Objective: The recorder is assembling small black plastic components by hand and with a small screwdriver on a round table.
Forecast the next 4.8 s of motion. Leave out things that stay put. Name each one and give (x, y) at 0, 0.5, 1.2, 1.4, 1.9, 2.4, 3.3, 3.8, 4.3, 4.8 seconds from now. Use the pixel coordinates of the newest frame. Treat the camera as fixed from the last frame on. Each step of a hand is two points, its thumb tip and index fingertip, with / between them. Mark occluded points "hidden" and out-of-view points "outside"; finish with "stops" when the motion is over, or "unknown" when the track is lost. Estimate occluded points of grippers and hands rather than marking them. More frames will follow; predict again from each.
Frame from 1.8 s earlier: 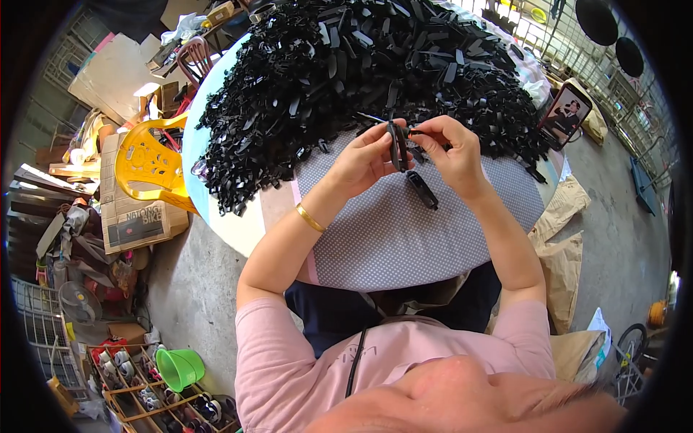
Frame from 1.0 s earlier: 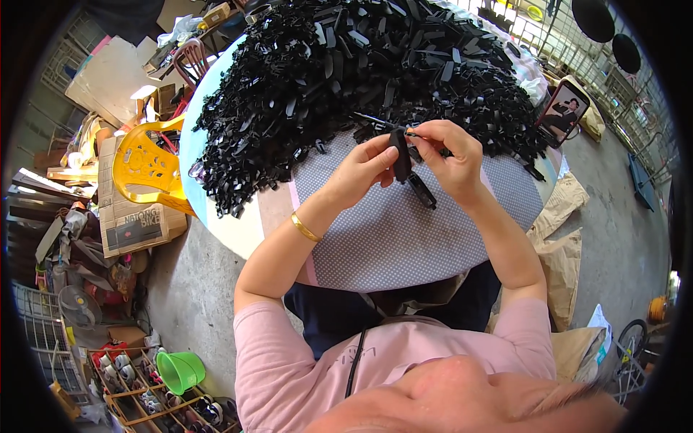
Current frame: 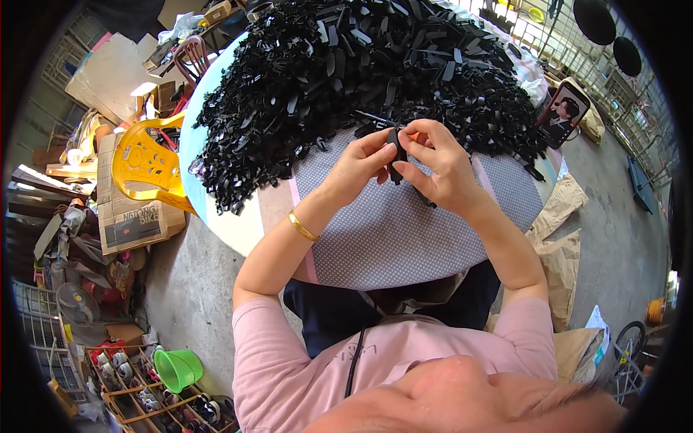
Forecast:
oblong black plastic component: (427, 199) (421, 182) (403, 180) (401, 183) stops
oblong black plastic component: (396, 156) (386, 171) (388, 182) (389, 184) (393, 189) stops
left hand: (392, 144)/(405, 136) (392, 164)/(390, 149) (390, 179)/(393, 159) (389, 180)/(392, 160) (386, 163)/(384, 149) (393, 95)/(377, 86) (382, 139)/(386, 127) (378, 139)/(390, 124) (393, 142)/(397, 126) (381, 132)/(394, 133)
right hand: (398, 160)/(402, 137) (418, 194)/(416, 164) (414, 170)/(395, 151) (411, 175)/(397, 157) (417, 152)/(417, 144) (449, 129)/(452, 123) (448, 126)/(450, 123) (440, 127)/(437, 117) (431, 124)/(430, 124) (416, 134)/(408, 122)

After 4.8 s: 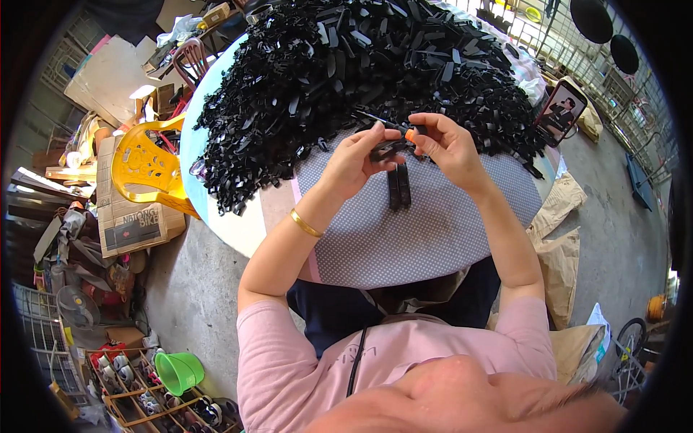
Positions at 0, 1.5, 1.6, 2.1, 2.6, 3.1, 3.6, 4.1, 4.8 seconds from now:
orange-handled screwdriver: (407, 132) (407, 132) (407, 132) (407, 132) (401, 119) (409, 100) stops
oblong black plastic component: (388, 149) (412, 144) (412, 143) (418, 189) stops
oblong black plastic component: hidden hidden hidden hidden hidden hidden hidden (378, 76) (390, 125)
left hand: (382, 132)/(395, 133) (396, 139)/(402, 128) (394, 137)/(396, 125) (392, 164)/(394, 156) (400, 169)/(404, 158) (388, 154)/(390, 144) (375, 73)/(363, 69) (373, 80)/(368, 77) (382, 125)/(390, 113)
right hand: (417, 134)/(409, 123) (411, 159)/(411, 130) (415, 159)/(415, 131) (425, 172)/(420, 160) (418, 122)/(415, 115) (431, 140)/(438, 134) (437, 117)/(439, 113) (430, 107)/(430, 100) (413, 118)/(406, 119)

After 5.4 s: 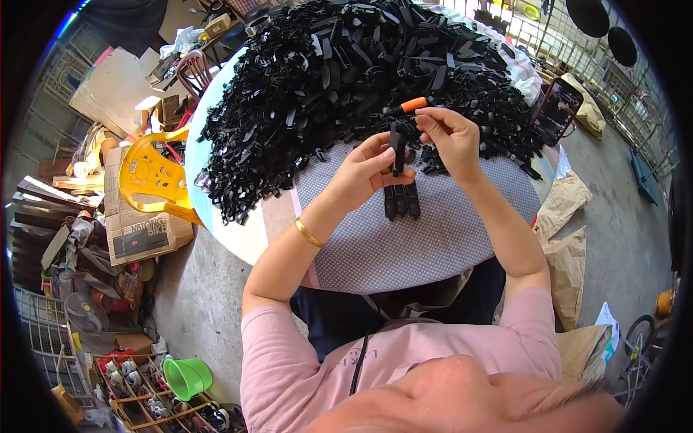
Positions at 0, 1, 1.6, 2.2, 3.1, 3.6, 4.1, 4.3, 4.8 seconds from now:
oblong black plastic component: (396, 153) (388, 155) (383, 159) (428, 189) (423, 199) stops
oblong black plastic component: hidden hidden hidden hidden (353, 131) (355, 122) (373, 137) (376, 141) (395, 154)
left hand: (390, 150)/(398, 133) (391, 151)/(392, 132) (378, 143)/(386, 130) (314, 124)/(290, 108) (358, 138)/(350, 124) (357, 127)/(351, 108) (373, 138)/(367, 119) (375, 138)/(377, 119) (393, 152)/(394, 131)
right hand: (416, 120)/(414, 112) (403, 143)/(403, 134) (387, 160)/(386, 140) (425, 187)/(418, 165) (463, 132)/(465, 126) (460, 146)/(459, 137) (449, 146)/(450, 141) (424, 136)/(427, 128) (407, 143)/(402, 129)

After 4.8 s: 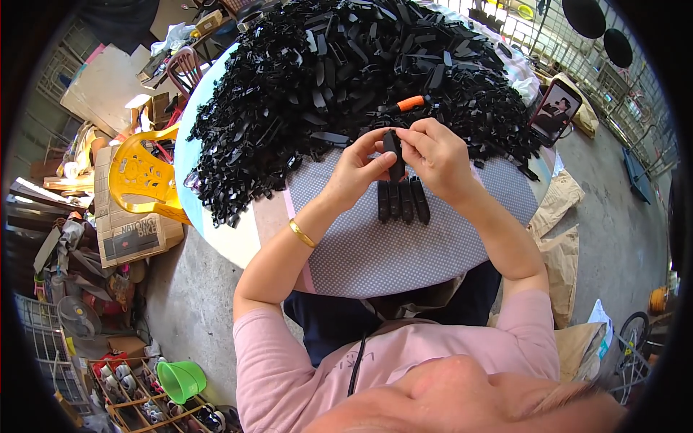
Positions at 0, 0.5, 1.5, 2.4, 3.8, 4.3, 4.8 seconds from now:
oblong black plastic component: (394, 155) (390, 140) (430, 202) stops
oblong black plastic component: hidden hidden (374, 148) (386, 149) (447, 168) (440, 206) (440, 206)
oblong black plastic component: (329, 137) (329, 137) (329, 137) (329, 137) (337, 138) (346, 133) (374, 148)
left hand: (391, 153)/(392, 130) (380, 136)/(389, 121) (375, 151)/(368, 134) (393, 160)/(386, 128) (344, 143)/(346, 122) (348, 141)/(344, 125) (373, 139)/(377, 132)
right hand: (406, 144)/(401, 129) (394, 155)/(390, 129) (450, 153)/(449, 145) (408, 141)/(405, 129) (449, 177)/(442, 146) (464, 169)/(462, 157) (464, 121)/(468, 119)

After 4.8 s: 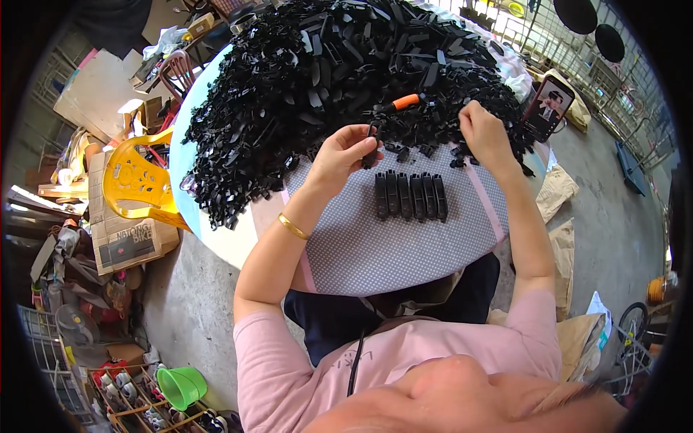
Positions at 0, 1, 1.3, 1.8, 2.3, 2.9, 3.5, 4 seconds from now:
oblong black plastic component: (371, 146) (387, 155) (381, 159) (453, 174) (450, 201) stops
oblong black plastic component: hidden hidden hidden hidden (333, 117) (367, 149) (385, 155) (380, 144)
left hand: (369, 137)/(372, 131) (373, 144)/(379, 133) (370, 141)/(377, 132) (314, 129)/(322, 112) (327, 122)/(328, 110) (360, 133)/(378, 130) (378, 145)/(389, 133) (374, 140)/(382, 125)
right hand: (458, 117)/(462, 116) (392, 143)/(387, 131) (384, 162)/(381, 142) (453, 180)/(446, 155) (461, 161)/(459, 152) (411, 130)/(404, 116) (394, 143)/(393, 131) (387, 161)/(385, 136)

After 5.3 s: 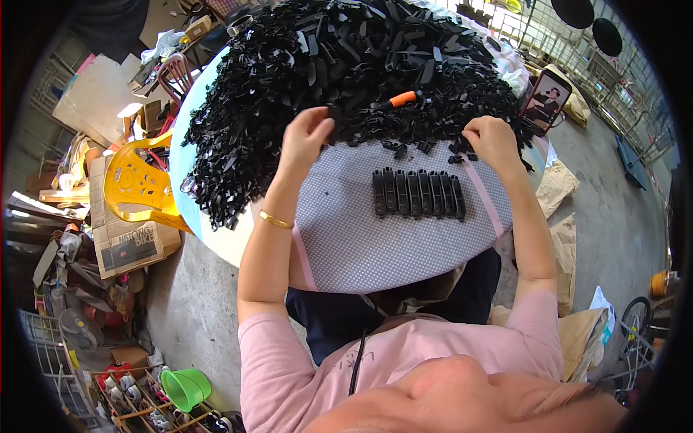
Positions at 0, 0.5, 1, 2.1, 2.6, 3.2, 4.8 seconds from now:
oblong black plastic component: (390, 191) (390, 191) (390, 191) (390, 191) (403, 201) (402, 221) (386, 206)
oblong black plastic component: (379, 194) (379, 194) (379, 194) (379, 194) (392, 208) hidden (375, 214)
oblong black plastic component: (402, 194) (402, 194) (402, 194) (402, 194) (402, 194) (413, 215) (399, 207)
oblong black plastic component: (414, 195) (414, 195) (414, 195) (414, 195) (414, 195) (424, 205) (411, 206)
oblong black plastic component: (458, 198) (458, 198) (458, 198) (458, 198) (469, 211) hidden (455, 202)
oblong black plastic component: (331, 117) (366, 143) (386, 149) (429, 136) hidden hidden (465, 200)
left hand: (326, 120)/(326, 111) (356, 134)/(367, 124) (373, 142)/(387, 134) (380, 140)/(390, 128) (407, 181)/(411, 173) (412, 194)/(411, 180) (362, 137)/(353, 130)
right hand: (464, 134)/(467, 130) (396, 132)/(387, 117) (395, 138)/(398, 128) (427, 155)/(423, 129) (455, 188)/(454, 168) (435, 205)/(431, 175) (403, 133)/(391, 119)

